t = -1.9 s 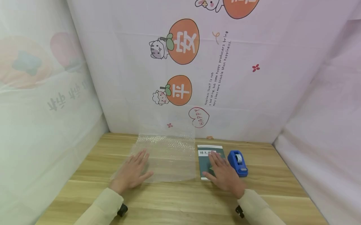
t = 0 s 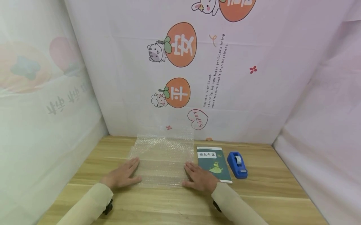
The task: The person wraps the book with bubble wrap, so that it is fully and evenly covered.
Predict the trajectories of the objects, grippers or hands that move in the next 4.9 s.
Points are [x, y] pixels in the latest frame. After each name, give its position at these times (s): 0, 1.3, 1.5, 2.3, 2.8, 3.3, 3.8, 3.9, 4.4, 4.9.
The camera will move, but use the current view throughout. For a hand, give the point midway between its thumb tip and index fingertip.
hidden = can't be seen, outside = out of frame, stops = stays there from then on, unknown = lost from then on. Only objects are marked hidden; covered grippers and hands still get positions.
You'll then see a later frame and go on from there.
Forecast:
left hand: [143, 169] [151, 172] [152, 173] [151, 167] [149, 168] [149, 171] [150, 174] [151, 174] [152, 175] [154, 176]

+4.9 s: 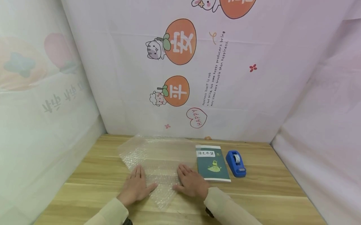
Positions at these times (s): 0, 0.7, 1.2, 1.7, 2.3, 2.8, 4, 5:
left hand: [152, 175] [151, 171] [151, 170] [150, 171] [163, 165] [180, 157] [200, 166] [204, 168]
right hand: [179, 177] [176, 175] [176, 172] [177, 171] [192, 165] [213, 164] [229, 167] [226, 170]

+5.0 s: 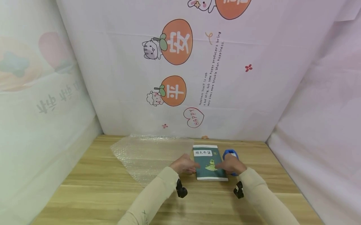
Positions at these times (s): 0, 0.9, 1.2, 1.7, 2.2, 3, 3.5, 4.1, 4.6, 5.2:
green book: [209, 162] [209, 162] [209, 162] [208, 161] [208, 161] [210, 159] [205, 155] [189, 150] [172, 149] [160, 152]
left hand: [201, 167] [204, 168] [203, 168] [201, 167] [200, 169] [201, 167] [195, 164] [180, 159] [162, 159] [152, 162]
right hand: [223, 169] [224, 169] [224, 169] [225, 168] [224, 169] [225, 167] [220, 162] [204, 156] [187, 155] [176, 156]

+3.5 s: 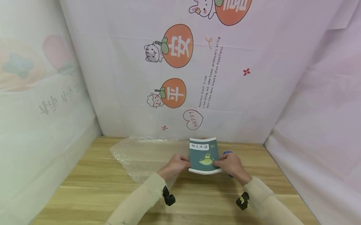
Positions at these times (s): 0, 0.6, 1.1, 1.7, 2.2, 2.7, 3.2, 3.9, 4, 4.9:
green book: [204, 156] [189, 151] [172, 150] [160, 153] [157, 153] [156, 155] stops
left hand: [195, 165] [180, 160] [162, 160] [152, 163] [149, 163] [147, 164] [147, 165] [146, 169] stops
right hand: [219, 163] [204, 157] [187, 156] [175, 157] [171, 157] [170, 158] [171, 160] [175, 160] [176, 159] [175, 166]

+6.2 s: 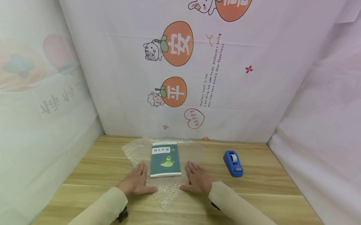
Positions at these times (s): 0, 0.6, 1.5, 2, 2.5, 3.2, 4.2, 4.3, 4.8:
clear bubble wrap sheet: [165, 166] [174, 168] [180, 167] stops
green book: [165, 159] [175, 161] [181, 161] stops
left hand: [155, 176] [164, 178] [170, 176] unknown
right hand: [187, 176] [196, 181] [201, 181] [208, 173] [225, 166] [230, 163] [219, 157] [219, 156] [212, 153]

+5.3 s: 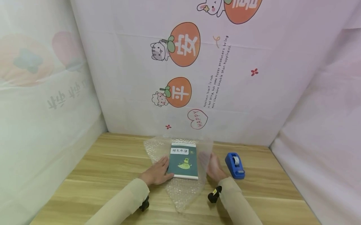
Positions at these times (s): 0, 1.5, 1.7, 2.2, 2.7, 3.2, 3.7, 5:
right hand: [208, 149] [191, 154] [190, 157] [187, 162] unknown

